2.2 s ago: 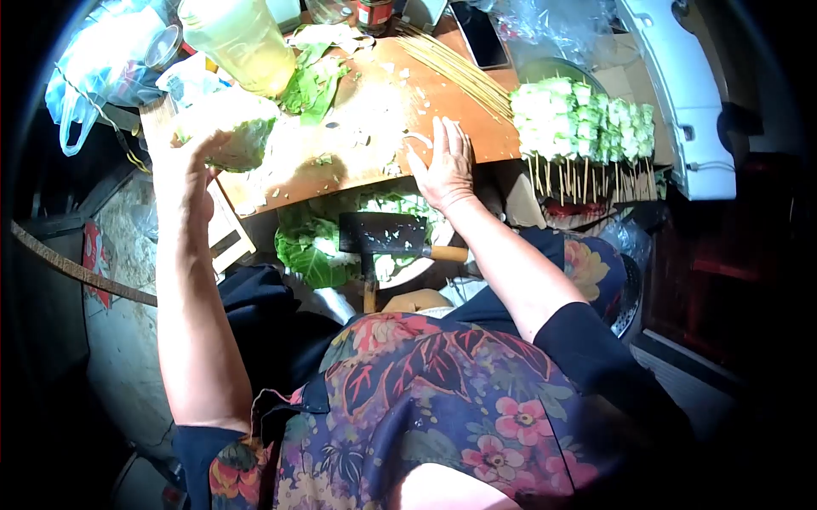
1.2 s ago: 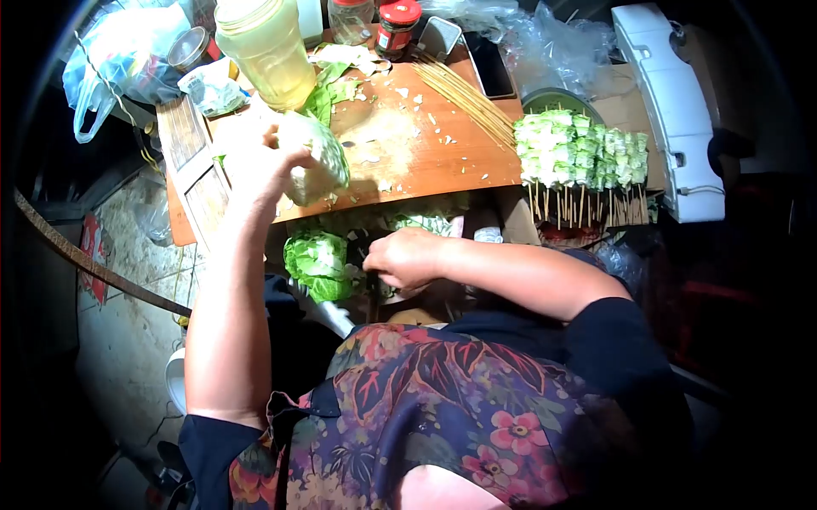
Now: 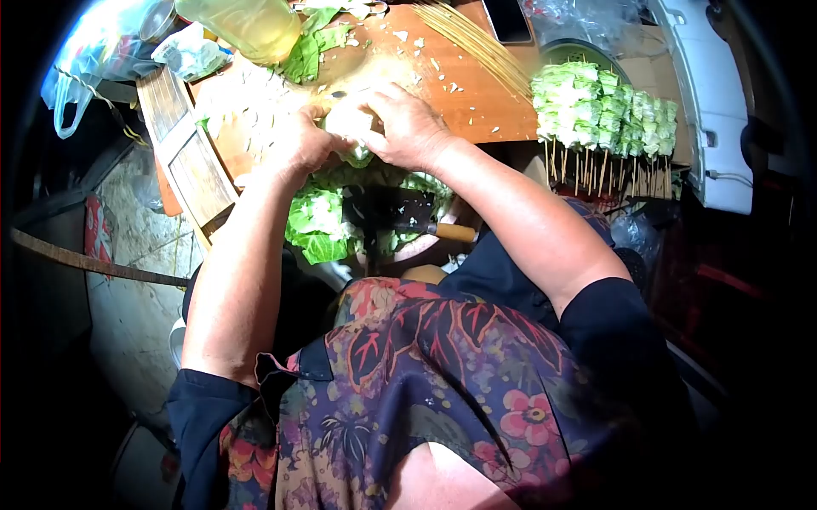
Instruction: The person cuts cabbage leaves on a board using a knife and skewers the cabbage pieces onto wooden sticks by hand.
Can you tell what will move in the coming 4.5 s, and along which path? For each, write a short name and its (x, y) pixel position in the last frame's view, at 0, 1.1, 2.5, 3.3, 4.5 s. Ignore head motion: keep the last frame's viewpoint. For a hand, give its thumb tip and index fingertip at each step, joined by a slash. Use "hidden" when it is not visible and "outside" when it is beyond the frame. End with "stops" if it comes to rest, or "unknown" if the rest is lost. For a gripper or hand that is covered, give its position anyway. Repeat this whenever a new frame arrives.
large cabbage wedge: (350, 127) (355, 126) (356, 129) (279, 99) (278, 102)
left hand: (349, 143)/(329, 119) (354, 149)/(333, 107) (350, 133)/(342, 101) (277, 106)/(250, 97) (362, 120)/(351, 114)
right hand: (359, 130)/(361, 103) (360, 137)/(365, 102) (379, 125)/(374, 106) (372, 137)/(354, 127) (456, 237)/(447, 226)

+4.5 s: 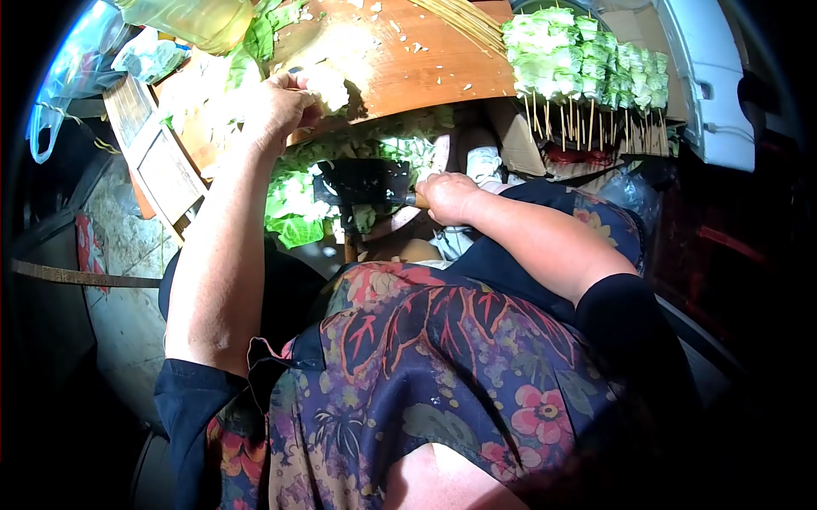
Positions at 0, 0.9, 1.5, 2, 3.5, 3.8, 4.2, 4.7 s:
cleaver with wooden handle: (378, 184) (406, 159) (355, 96) (351, 84) (347, 94) (348, 93) (346, 89) (356, 71)
left hand: (320, 91)/(309, 87) (314, 80)/(305, 81) (327, 69)/(319, 74) (325, 69)/(316, 74) (318, 91)/(320, 104) (318, 92)/(321, 103) (318, 94)/(321, 108) (320, 92)/(316, 99)
right hand: (437, 207)/(427, 196) (491, 200)/(477, 179) (392, 157)/(406, 150) (389, 143)/(404, 142) (365, 163)/(378, 160) (367, 164)/(376, 166) (370, 158)/(375, 159) (368, 136)/(372, 136)

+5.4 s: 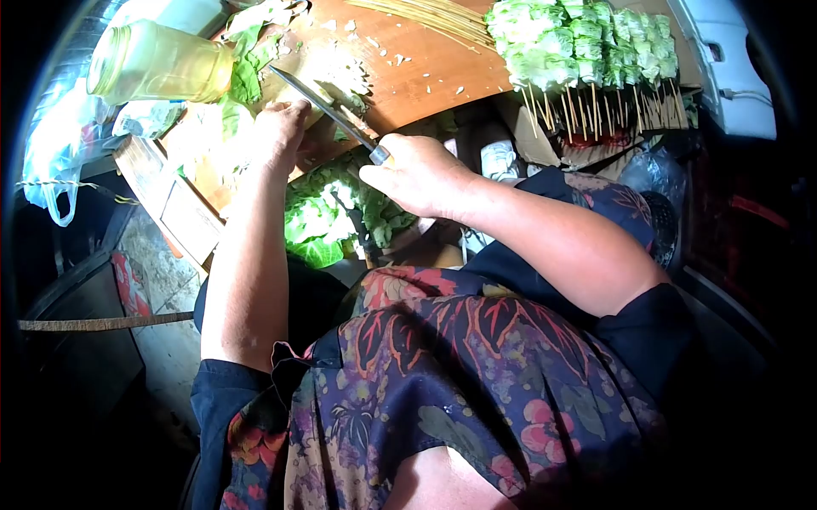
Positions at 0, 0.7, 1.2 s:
right hand: (366, 172)/(387, 170) (366, 149)/(385, 150) (366, 176)/(389, 172)

